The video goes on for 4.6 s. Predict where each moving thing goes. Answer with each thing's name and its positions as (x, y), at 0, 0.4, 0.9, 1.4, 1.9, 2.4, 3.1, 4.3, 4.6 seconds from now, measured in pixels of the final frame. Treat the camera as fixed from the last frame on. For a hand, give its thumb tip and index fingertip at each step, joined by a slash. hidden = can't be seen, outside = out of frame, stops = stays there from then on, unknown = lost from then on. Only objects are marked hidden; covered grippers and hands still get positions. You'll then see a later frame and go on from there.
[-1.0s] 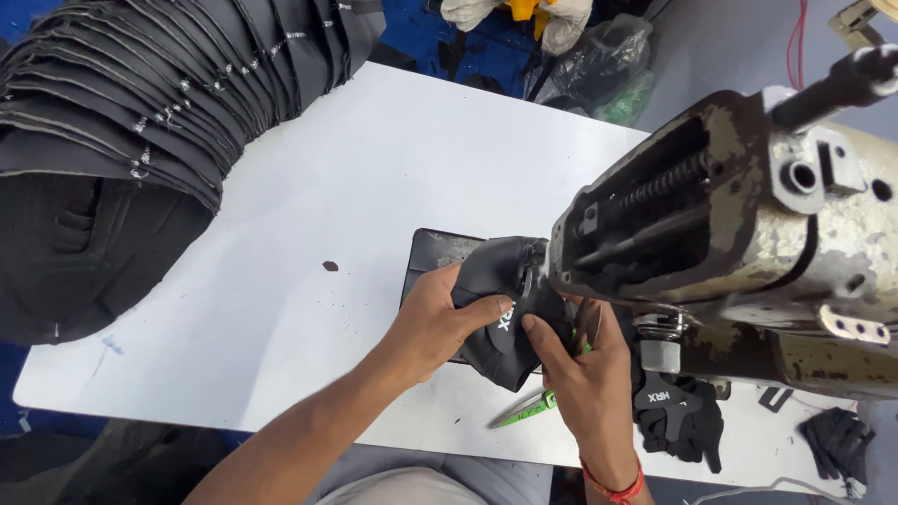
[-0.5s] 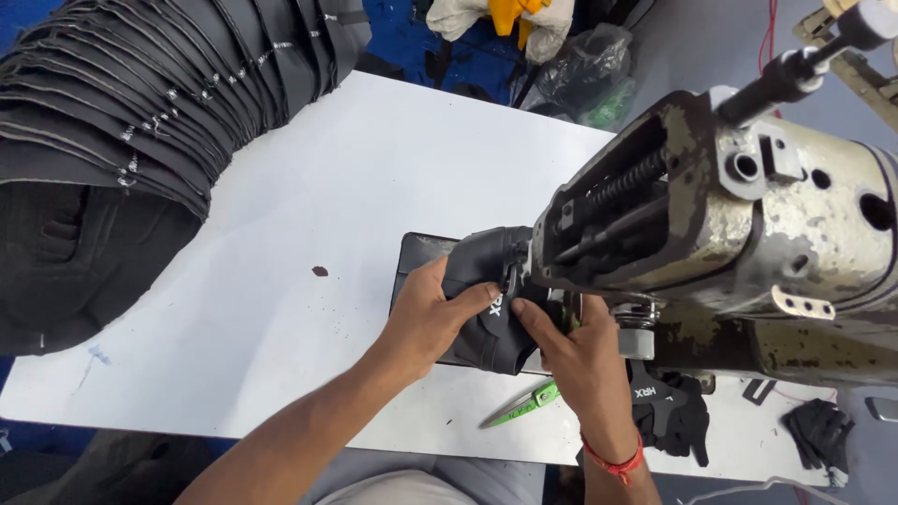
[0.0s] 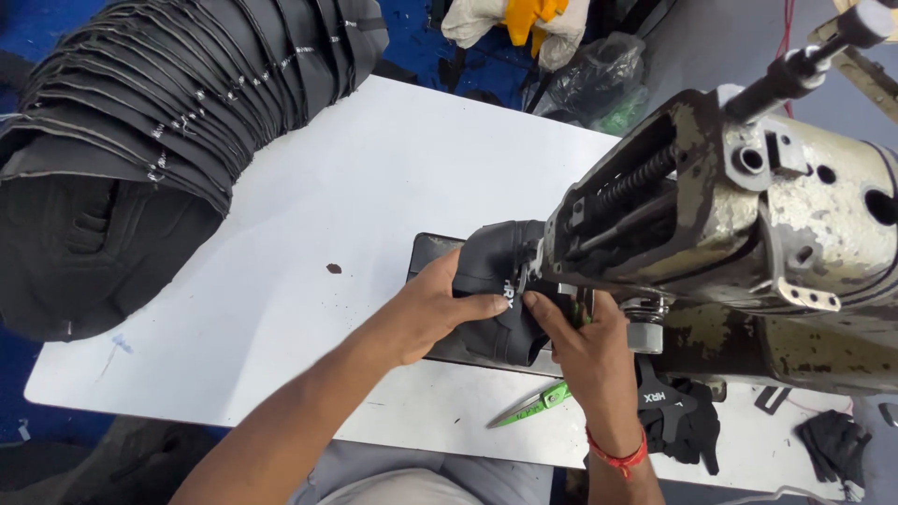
black shoe upper with white HRX logo: (505, 289) (507, 289) (508, 287) (511, 277) (510, 269) (507, 262) (501, 258) (485, 302) (489, 303)
left hand: (503, 296)/(509, 263) (508, 308)/(498, 257) (510, 305)/(499, 251) (514, 296)/(502, 243) (509, 301)/(476, 226) (513, 287)/(495, 225) (509, 276)/(486, 225) (497, 274)/(497, 228) (506, 276)/(502, 246)
right hand: (533, 296)/(543, 302) (538, 296)/(540, 302) (546, 297)/(556, 313) (553, 294)/(542, 288) (510, 350)/(542, 314) (523, 333)/(541, 300) (536, 321)/(547, 284) (541, 351)/(535, 311) (543, 355)/(537, 310)

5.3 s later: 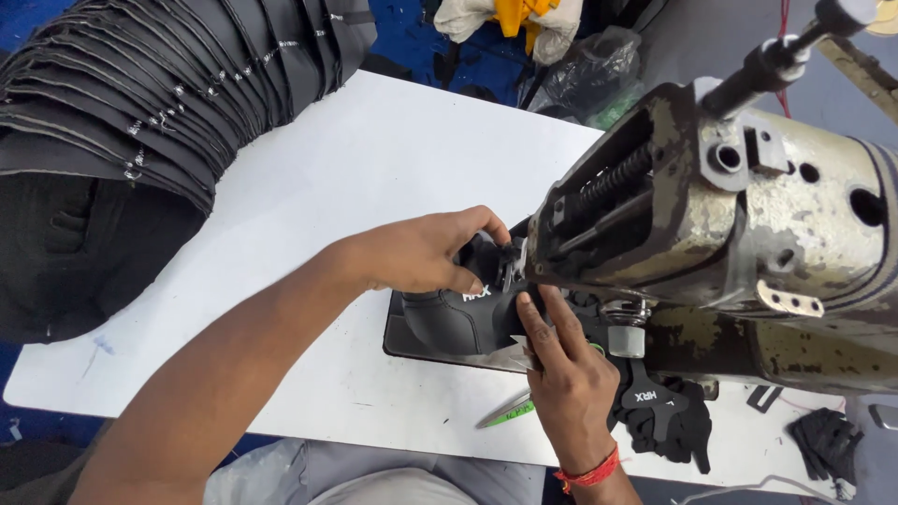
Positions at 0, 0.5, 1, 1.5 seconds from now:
black shoe upper with white HRX logo: (470, 297) (476, 287) (480, 284) (482, 272)
left hand: (478, 296)/(501, 247) (482, 294)/(485, 245) (484, 274)/(479, 221) (503, 250)/(517, 211)
right hand: (532, 332)/(523, 296) (547, 311)/(529, 275) (546, 301)/(532, 274) (555, 317)/(546, 285)

